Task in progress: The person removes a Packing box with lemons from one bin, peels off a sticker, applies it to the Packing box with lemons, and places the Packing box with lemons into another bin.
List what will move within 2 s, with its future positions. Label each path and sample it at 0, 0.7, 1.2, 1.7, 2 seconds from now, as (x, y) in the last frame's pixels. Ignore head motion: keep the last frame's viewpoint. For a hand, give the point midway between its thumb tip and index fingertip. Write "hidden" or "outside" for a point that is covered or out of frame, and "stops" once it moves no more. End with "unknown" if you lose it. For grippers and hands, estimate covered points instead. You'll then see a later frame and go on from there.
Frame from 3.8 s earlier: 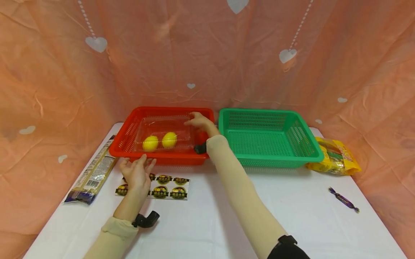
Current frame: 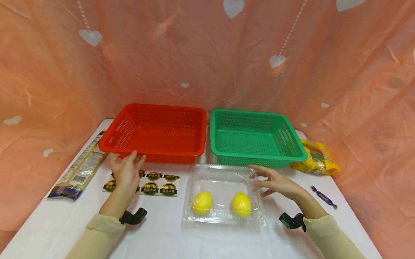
sheet of black and gold stickers: (143, 183) (143, 183) (144, 179) (140, 181) (120, 171)
round black and gold sticker: hidden (120, 173) (121, 166) (113, 168) (88, 158)
left hand: (124, 151) (107, 161) (108, 164) (105, 168) (78, 159)
right hand: (248, 175) (257, 174) (261, 173) stops

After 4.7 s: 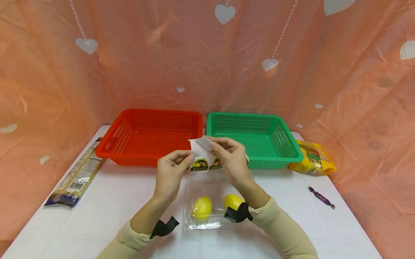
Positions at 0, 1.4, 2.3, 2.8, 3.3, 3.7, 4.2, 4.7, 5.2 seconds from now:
sheet of black and gold stickers: (209, 158) (136, 182) (139, 191) stops
round black and gold sticker: (205, 144) (251, 151) (251, 154) (244, 158) (239, 159) (235, 161) (230, 167) (228, 170) (223, 174)
left hand: (191, 156) (98, 172) (187, 163) (228, 166) (225, 166) (226, 165) (225, 168) (223, 172) (214, 174)
right hand: (208, 142) (257, 151) (257, 153) (250, 157) (245, 160) (241, 162) (231, 166) (230, 168) (227, 172)

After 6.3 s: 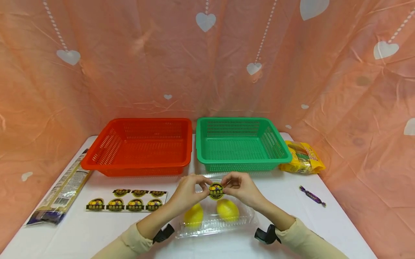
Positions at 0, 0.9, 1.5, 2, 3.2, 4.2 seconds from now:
left hand: (207, 189) (207, 191) (211, 182) (209, 182) (180, 180) (177, 192)
right hand: (219, 189) (217, 191) (216, 182) (216, 183) (274, 162) (273, 162)

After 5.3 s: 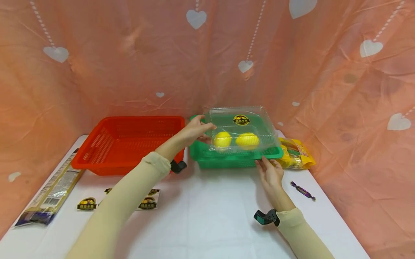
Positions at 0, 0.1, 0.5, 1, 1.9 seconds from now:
clear plastic box with lemons: (240, 129) (243, 126) (244, 126) (242, 137) (237, 139)
round black and gold sticker: (241, 120) (244, 118) (246, 118) (242, 130) (237, 133)
left hand: (207, 121) (211, 117) (216, 117) (216, 126) unknown

